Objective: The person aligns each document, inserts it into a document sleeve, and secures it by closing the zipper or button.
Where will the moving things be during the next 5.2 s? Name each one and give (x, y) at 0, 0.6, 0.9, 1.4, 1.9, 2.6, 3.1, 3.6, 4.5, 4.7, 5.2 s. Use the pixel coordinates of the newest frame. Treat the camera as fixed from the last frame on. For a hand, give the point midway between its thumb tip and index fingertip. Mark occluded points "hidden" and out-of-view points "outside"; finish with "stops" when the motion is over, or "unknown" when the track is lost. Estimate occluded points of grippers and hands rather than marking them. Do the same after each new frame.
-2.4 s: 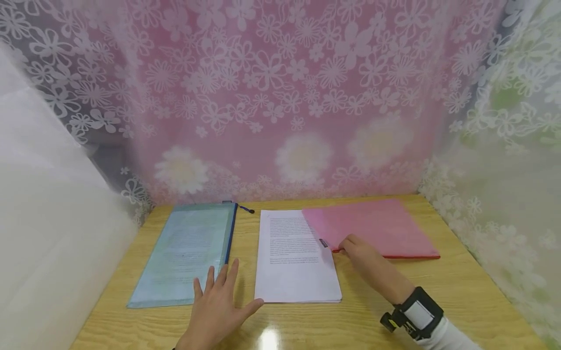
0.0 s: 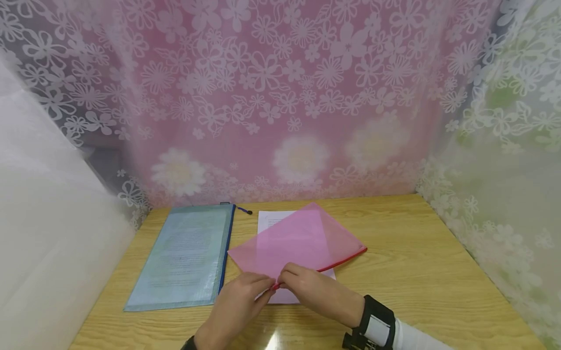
right hand: (285, 284) (283, 287) (284, 289) (282, 290) (291, 292) (297, 294) (303, 292) (309, 290) (321, 283) (323, 281) (328, 278)

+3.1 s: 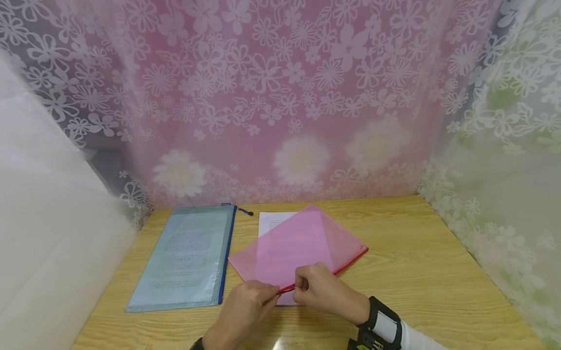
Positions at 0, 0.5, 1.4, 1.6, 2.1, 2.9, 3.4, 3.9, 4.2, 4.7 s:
right hand: (304, 293) (310, 291) (321, 284) (324, 283) (329, 280) (343, 270) (351, 263) (357, 260) (362, 258) (367, 255)

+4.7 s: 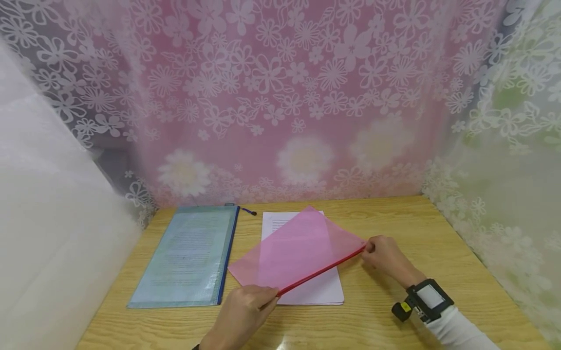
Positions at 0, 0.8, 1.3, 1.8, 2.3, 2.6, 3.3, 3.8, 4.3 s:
pink zippered document sleeve: (296, 248) (296, 250) (296, 253) (295, 255) (292, 257) (288, 260) (284, 271) (275, 282) (271, 281)
left hand: (283, 296) (280, 296) (276, 293) (276, 297) (276, 297) (285, 305) (311, 312) (311, 296) (300, 283)
right hand: (370, 255) (376, 254) (373, 253) (352, 273) (338, 280) (334, 277) (326, 277) (314, 285) (312, 287)

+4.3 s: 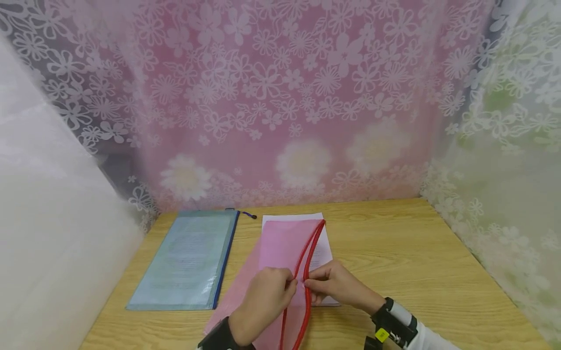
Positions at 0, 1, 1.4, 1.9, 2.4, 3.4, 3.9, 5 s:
pink zippered document sleeve: (268, 282) (250, 273) (241, 276) (233, 274) (228, 267) (224, 267) stops
left hand: (297, 284) (258, 260) (247, 262) (239, 262) (234, 255) (235, 255) (240, 257) (236, 259)
right hand: (309, 288) (298, 276) (286, 273) (287, 271) (321, 257) (331, 250) stops

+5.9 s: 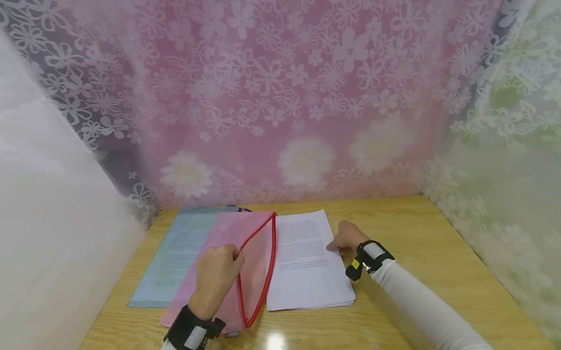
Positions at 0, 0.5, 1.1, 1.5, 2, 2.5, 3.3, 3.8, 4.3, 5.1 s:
stack of white printed sheets: (306, 258) (304, 256) (299, 259) (302, 263) (313, 264) (336, 258) (357, 262) (366, 266) (371, 264) (347, 264)
left hand: (238, 259) (238, 259) (238, 258) (240, 256) (238, 256) (240, 251) (236, 248) (236, 248) (237, 247) (244, 245)
right hand: (336, 246) (335, 246) (334, 248) (338, 252) (350, 250) (371, 245) (395, 249) (410, 256) (415, 254) (387, 249)

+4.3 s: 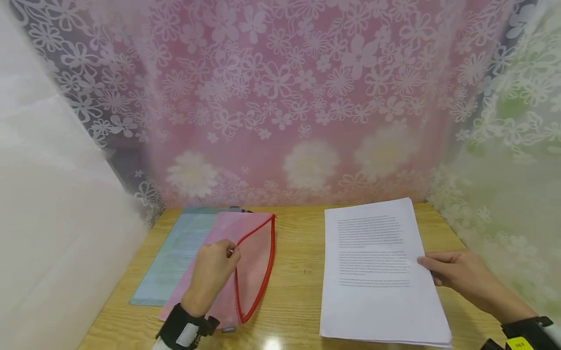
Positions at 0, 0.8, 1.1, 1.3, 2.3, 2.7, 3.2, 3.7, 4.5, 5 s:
pink zippered document sleeve: (224, 266) (232, 267) (234, 267) (236, 268) (243, 271) (243, 271) (241, 271) stops
stack of white printed sheets: (375, 269) (351, 268) (342, 270) (336, 272) (324, 269) (322, 265) (318, 262) (316, 261) (314, 262) (312, 263)
left hand: (241, 248) (248, 246) (250, 246) (252, 247) (262, 253) (262, 256) (262, 259) stops
right hand: (419, 260) (391, 255) (382, 256) (375, 257) (362, 253) (361, 251) (359, 248) (356, 247) (353, 245) (349, 246)

